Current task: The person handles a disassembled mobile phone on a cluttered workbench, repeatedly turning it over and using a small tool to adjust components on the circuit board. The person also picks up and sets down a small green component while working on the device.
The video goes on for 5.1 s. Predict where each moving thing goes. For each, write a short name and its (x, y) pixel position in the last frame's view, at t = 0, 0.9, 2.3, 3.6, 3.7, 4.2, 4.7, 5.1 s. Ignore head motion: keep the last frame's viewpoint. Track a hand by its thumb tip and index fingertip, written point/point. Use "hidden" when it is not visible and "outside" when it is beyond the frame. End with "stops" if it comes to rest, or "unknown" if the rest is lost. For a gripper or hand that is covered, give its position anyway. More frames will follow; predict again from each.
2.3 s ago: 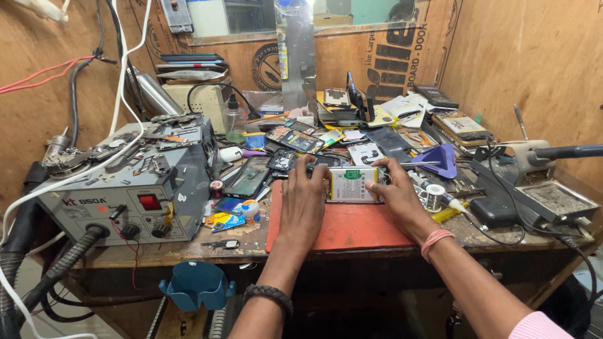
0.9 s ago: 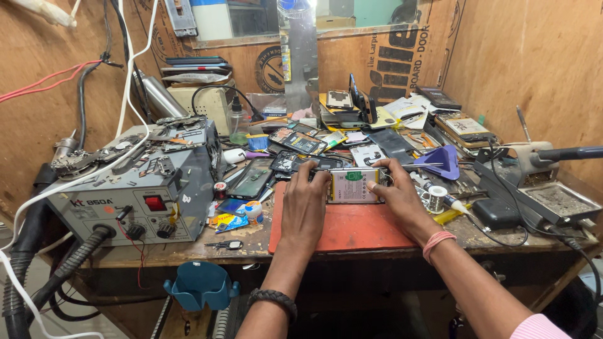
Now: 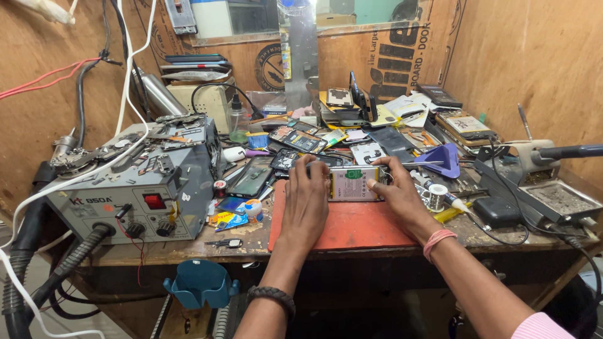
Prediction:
disassembled phone with exposed battery: (348, 184) (348, 186) (348, 184) (352, 174) (350, 174) (339, 170) (336, 165) (343, 176)
left hand: (326, 182)/(324, 170) (328, 182)/(320, 163) (325, 182)/(317, 166) (330, 185)/(315, 174) (325, 184)/(312, 173) (320, 179)/(298, 160) (324, 176)/(321, 163) (329, 175)/(331, 158)
right hand: (367, 183)/(371, 165) (367, 185)/(371, 167) (360, 184)/(369, 171) (369, 181)/(376, 164) (364, 184)/(374, 169) (358, 186)/(359, 176) (350, 195)/(349, 183) (361, 187)/(363, 166)

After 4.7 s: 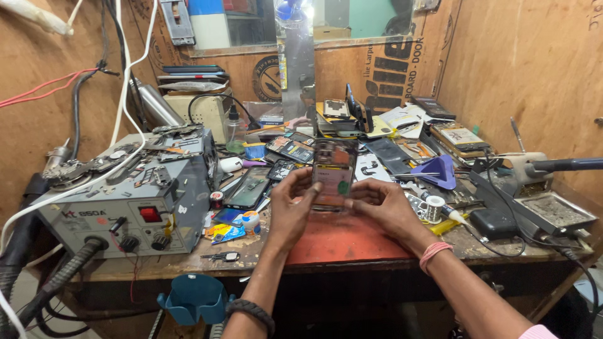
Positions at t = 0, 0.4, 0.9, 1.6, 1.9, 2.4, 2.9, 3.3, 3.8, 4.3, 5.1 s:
disassembled phone with exposed battery: (333, 175) (340, 186) (340, 196) stops
left hand: (322, 186)/(318, 173) (326, 185)/(328, 169) (337, 209)/(339, 192) (350, 217)/(348, 206) (351, 214)/(350, 209) (351, 215)/(346, 204) (349, 213)/(351, 210) (351, 214)/(350, 209) (339, 191)/(336, 169) (354, 188)/(350, 181) (353, 187)/(345, 189)
right hand: (348, 206)/(346, 192) (358, 198)/(360, 176) (359, 195)/(363, 177) (357, 193)/(362, 176) (358, 193)/(363, 176) (358, 194)/(363, 177) (356, 193)/(361, 176) (355, 194)/(360, 177) (355, 195)/(362, 177) (359, 195)/(359, 183) (359, 197)/(358, 182)

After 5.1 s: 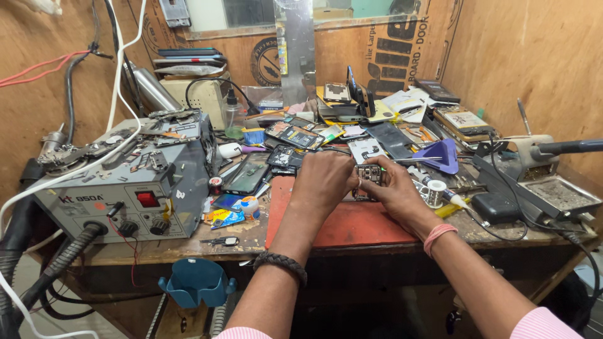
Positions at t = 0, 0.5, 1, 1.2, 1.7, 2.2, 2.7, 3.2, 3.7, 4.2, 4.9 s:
left hand: (352, 172)/(344, 174) (354, 172)/(347, 172) (355, 175)/(347, 177) (354, 172)/(345, 172) (356, 180)/(346, 178) (354, 178)/(344, 165) (349, 173)/(347, 166) (340, 175)/(341, 167) (343, 175)/(340, 170) (330, 179)/(336, 170) (336, 174)/(334, 168)

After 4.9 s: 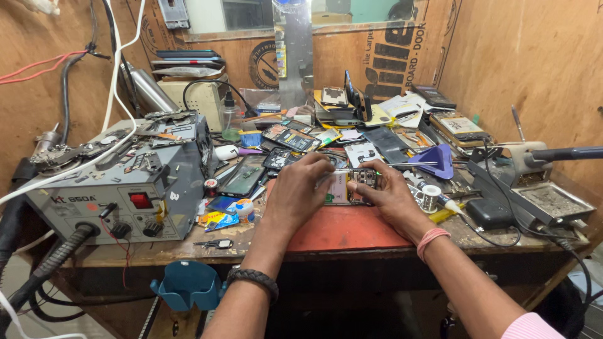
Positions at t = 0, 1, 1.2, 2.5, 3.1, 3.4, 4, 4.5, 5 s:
left hand: (334, 178)/(332, 171) (332, 182)/(338, 172) (329, 180)/(334, 171) (316, 175)/(319, 166) (321, 180)/(323, 169) (320, 179)/(323, 166) (317, 173)/(318, 167) (310, 180)/(314, 169) (314, 163)/(313, 160)

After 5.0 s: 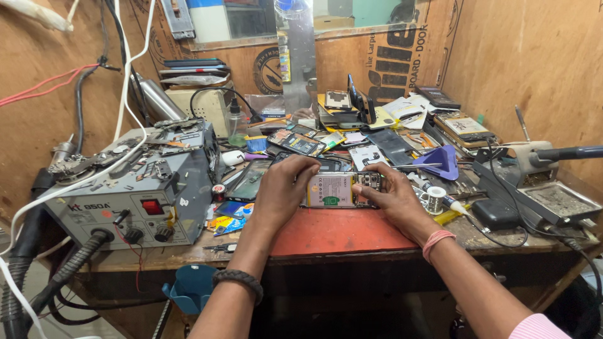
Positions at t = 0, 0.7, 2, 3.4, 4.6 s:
left hand: (316, 167)/(315, 163) (308, 174)/(306, 168) (265, 196)/(263, 187) (333, 181)/(339, 167) (342, 188)/(349, 172)

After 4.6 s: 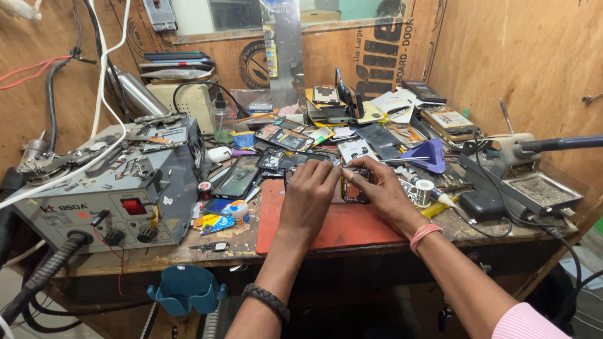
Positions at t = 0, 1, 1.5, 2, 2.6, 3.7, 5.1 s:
disassembled phone with exposed battery: (328, 186) (327, 187) (327, 187) (325, 182) (328, 175) (326, 167) (337, 146)
left hand: (331, 184)/(337, 168) (332, 180)/(334, 166) (331, 181)/(334, 166) (325, 175)/(325, 161) (314, 173)/(313, 156) (319, 175)/(309, 164) (331, 154)/(338, 160)
right hand: (345, 175)/(343, 171) (345, 175)/(339, 173) (345, 175)/(340, 173) (343, 187)/(346, 173) (350, 175)/(347, 168) (340, 166)/(342, 158) (356, 148)/(335, 149)

